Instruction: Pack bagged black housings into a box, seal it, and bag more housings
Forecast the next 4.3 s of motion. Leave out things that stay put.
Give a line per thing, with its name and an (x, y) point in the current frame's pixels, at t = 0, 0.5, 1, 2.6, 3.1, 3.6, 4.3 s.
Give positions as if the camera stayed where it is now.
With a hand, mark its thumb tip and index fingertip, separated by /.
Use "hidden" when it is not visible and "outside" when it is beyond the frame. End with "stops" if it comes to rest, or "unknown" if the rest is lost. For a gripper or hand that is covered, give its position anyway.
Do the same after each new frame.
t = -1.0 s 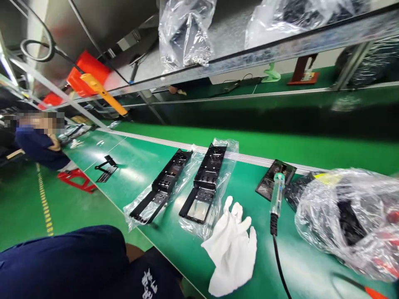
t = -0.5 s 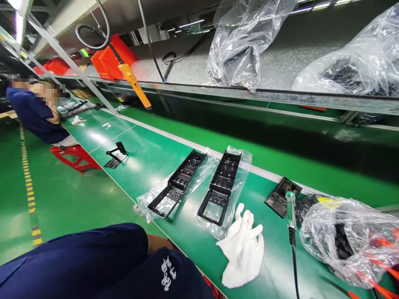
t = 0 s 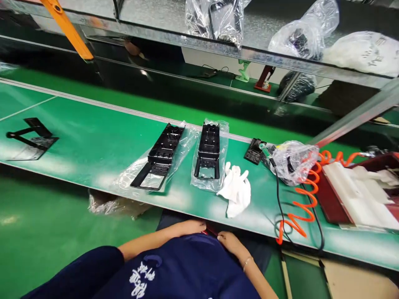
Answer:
left hand: (209, 228)/(205, 235) (217, 223)/(224, 224) (248, 224)/(240, 224) unknown
right hand: (217, 239)/(217, 244) (231, 214)/(232, 208) (254, 226)/(245, 231) outside outside outside (234, 223)/(235, 216)

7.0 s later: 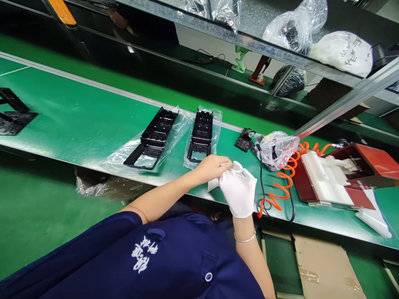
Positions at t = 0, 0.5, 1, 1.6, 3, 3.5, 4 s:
left hand: (230, 164)/(230, 166) (242, 212)/(236, 197) (237, 231)/(228, 227) (242, 214)/(240, 218) (229, 183)/(228, 188) (242, 174)/(248, 178) (226, 143)/(244, 139)

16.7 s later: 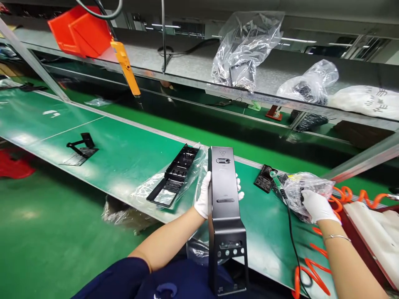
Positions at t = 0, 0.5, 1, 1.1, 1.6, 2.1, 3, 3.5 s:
long black plastic housing: (226, 216) (227, 218) (230, 225) (234, 225) (231, 229) (224, 227) (225, 227) (227, 227)
small black plastic insert: hidden hidden hidden hidden (231, 175) (227, 197) (223, 203) (232, 185)
left hand: (212, 171)/(235, 173) (214, 176)/(236, 176) (216, 181)/(239, 183) (218, 181)/(241, 185) (220, 185)/(241, 193) (213, 183)/(232, 188) (216, 183)/(228, 187) (217, 184)/(233, 188)

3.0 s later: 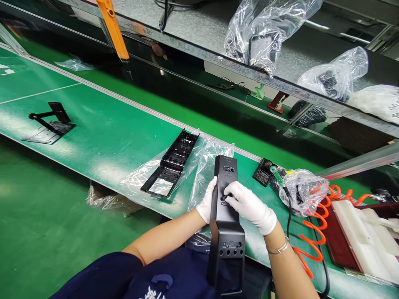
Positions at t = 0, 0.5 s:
small black plastic insert: (225, 198) (236, 181)
right hand: (230, 197)/(224, 196) (237, 178)/(238, 177)

